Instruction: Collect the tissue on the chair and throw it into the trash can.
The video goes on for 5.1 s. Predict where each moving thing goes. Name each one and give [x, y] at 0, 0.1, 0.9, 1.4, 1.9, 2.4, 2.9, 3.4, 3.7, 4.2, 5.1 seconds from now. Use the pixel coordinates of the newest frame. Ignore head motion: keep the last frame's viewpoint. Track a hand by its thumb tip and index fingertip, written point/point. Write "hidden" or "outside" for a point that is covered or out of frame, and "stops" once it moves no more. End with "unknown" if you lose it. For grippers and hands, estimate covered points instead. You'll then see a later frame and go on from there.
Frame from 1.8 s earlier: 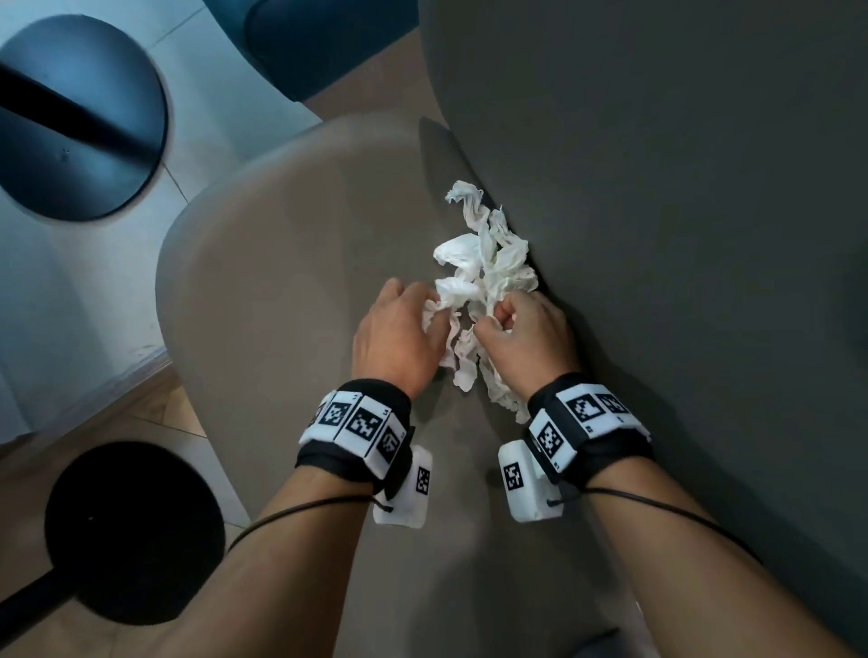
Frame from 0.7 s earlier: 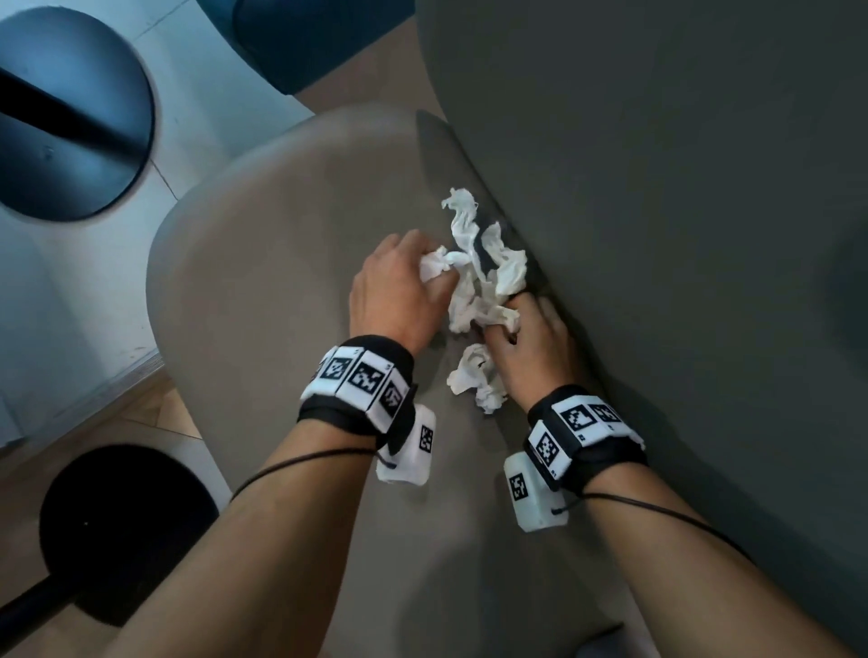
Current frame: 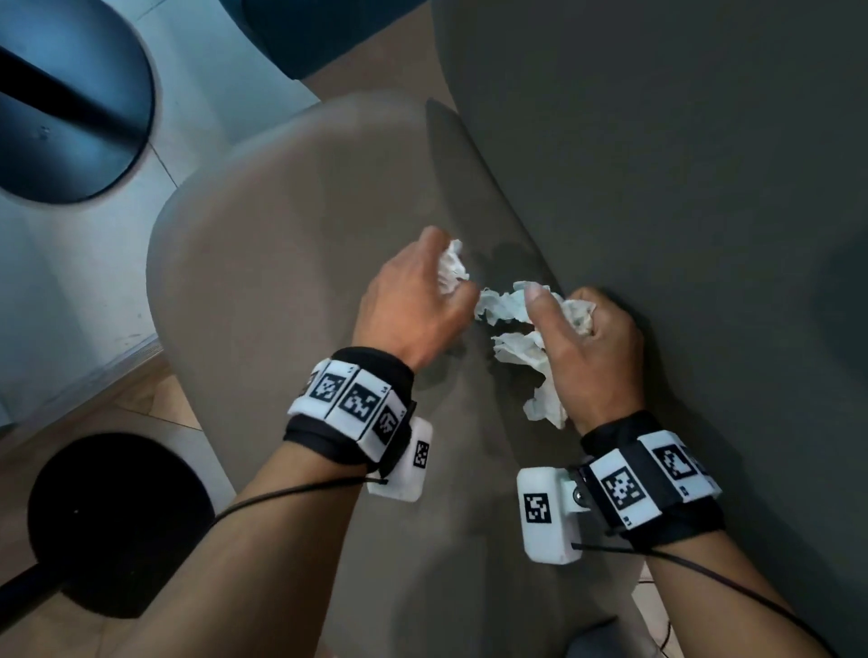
crumpled white tissue bunch: [452, 267] [477, 284] [550, 333] [477, 327] [398, 471] outside outside outside outside outside hidden
crumpled white tissue bunch: [538, 346] [541, 359] [553, 416] [554, 421] [547, 491] [507, 554] outside outside outside outside hidden
left hand: [467, 276]/[452, 261] [490, 294]/[481, 264] [552, 332]/[541, 301] [445, 313]/[473, 301] [373, 407]/[388, 461] [326, 642]/[354, 630] outside outside outside outside outside
right hand: [534, 291]/[556, 335] [548, 298]/[577, 351] [579, 381]/[580, 373] [534, 414]/[547, 372] [541, 409]/[540, 405] [448, 455]/[429, 449] outside outside outside outside outside

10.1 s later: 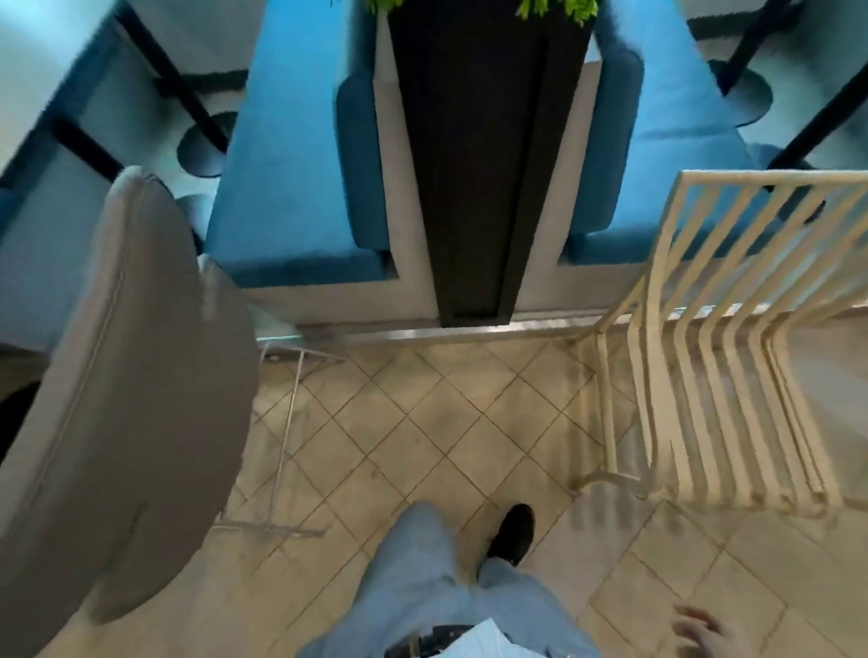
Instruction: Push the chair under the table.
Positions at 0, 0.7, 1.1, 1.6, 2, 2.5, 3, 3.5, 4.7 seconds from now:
gray padded chair: [136, 421] [136, 421] [136, 421] [161, 398] [150, 395] [134, 384] [144, 403] [104, 427] outside

